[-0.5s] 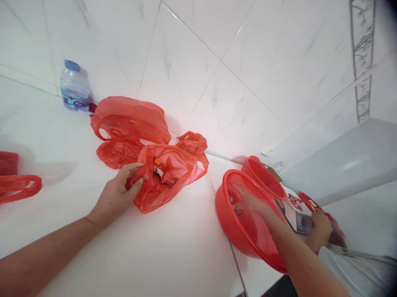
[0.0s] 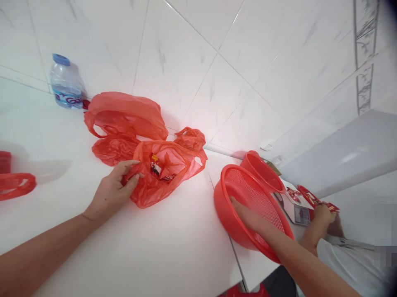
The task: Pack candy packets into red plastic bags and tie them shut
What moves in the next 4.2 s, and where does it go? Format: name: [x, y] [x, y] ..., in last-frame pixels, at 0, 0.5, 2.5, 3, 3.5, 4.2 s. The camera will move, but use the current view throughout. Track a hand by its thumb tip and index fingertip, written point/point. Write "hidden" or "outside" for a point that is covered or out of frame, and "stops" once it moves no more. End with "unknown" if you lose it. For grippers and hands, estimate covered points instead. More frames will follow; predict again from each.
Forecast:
red plastic bag: [164, 172] [164, 172] [164, 173] [162, 175] [158, 176] [154, 177]
handful of candy packets: [233, 198] [234, 199] [148, 178] stops
red candy packet: hidden hidden hidden [227, 185] [168, 173] [168, 173]
left hand: [138, 176]/[138, 164] [139, 176]/[140, 165] [139, 177]/[140, 165] [136, 176]/[137, 165] [134, 176]/[134, 165] [134, 175]/[122, 156]
right hand: [231, 201]/[230, 208] [237, 202]/[231, 200] unknown

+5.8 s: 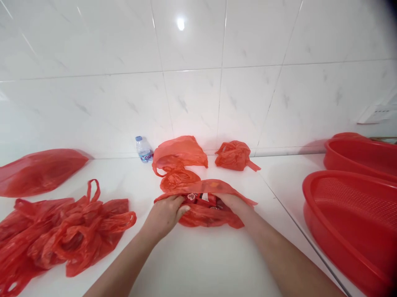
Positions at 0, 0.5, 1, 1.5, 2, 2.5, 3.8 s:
left hand: [188, 205]/[185, 209] [199, 195]/[200, 186] [197, 195]/[198, 190] [194, 194]/[196, 189] [195, 197]/[196, 192] [196, 197]/[199, 192] [195, 199]/[200, 193]

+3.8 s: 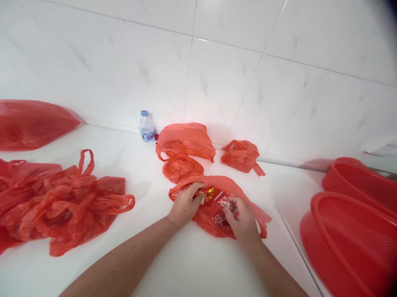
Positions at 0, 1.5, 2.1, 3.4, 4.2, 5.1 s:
handful of candy packets: [207, 196] [215, 196] [218, 195] [223, 197] [230, 191] [218, 191]
left hand: [201, 194]/[207, 189] [206, 200]/[205, 189] [204, 196]/[213, 187] [199, 200]/[202, 187] [204, 192]/[206, 186] [220, 216]/[225, 215]
right hand: [227, 207]/[227, 200] [229, 201]/[226, 194] [232, 197]/[228, 190] [232, 200]/[231, 192] [242, 196]/[239, 189] [235, 196]/[231, 190]

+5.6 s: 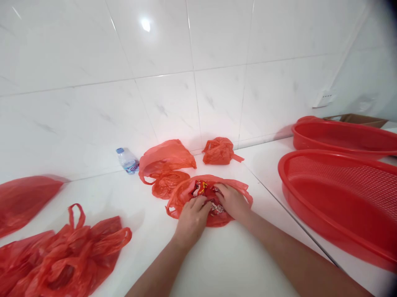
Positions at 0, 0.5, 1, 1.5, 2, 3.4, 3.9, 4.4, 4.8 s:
red plastic bag: [210, 200] [209, 202] [195, 189] [197, 202] [200, 210] [200, 205] [199, 207] [198, 211] [203, 210]
left hand: [205, 210]/[212, 205] [175, 214]/[163, 202] [139, 163]/[142, 168] [136, 169]/[138, 158] [176, 224]/[172, 193] [182, 190]/[188, 188] [174, 189]/[178, 201] [180, 189]/[183, 195] [194, 194]/[190, 186]
right hand: [219, 193]/[213, 189] [250, 202]/[258, 183] [250, 152]/[248, 157] [255, 144]/[251, 141] [225, 213]/[224, 171] [205, 175]/[209, 191] [204, 179]/[205, 189] [191, 197]/[187, 183] [196, 184]/[199, 188]

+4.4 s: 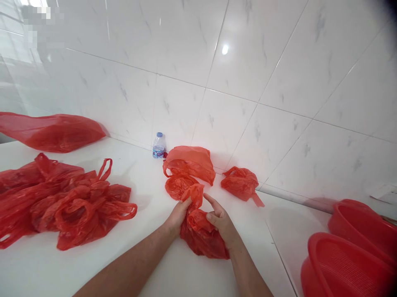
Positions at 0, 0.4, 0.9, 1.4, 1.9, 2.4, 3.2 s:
red plastic bag: [202, 230] [207, 233] [208, 235] [206, 236] [208, 237] [223, 228] [219, 240]
left hand: [196, 197]/[195, 205] [208, 212]/[205, 200] [201, 205]/[203, 210] [204, 208]/[202, 213] [208, 218]/[208, 216] [216, 228]/[215, 233] [211, 252]/[214, 227]
right hand: [207, 213]/[203, 195] [213, 202]/[211, 207] [220, 204]/[210, 204] [209, 213]/[211, 203] [217, 212]/[210, 202] [233, 205]/[229, 203] [228, 208]/[225, 204]

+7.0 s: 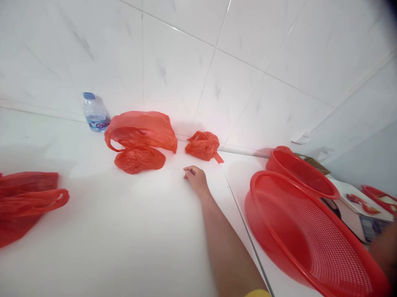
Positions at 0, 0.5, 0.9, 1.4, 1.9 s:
crumpled red plastic bag: [140, 159] [140, 159] [140, 159] [147, 160] [164, 178]
right hand: [188, 172]/[184, 171] [187, 172]/[184, 171] [188, 172]/[184, 171] [184, 173]/[181, 175] [180, 178]/[176, 173]

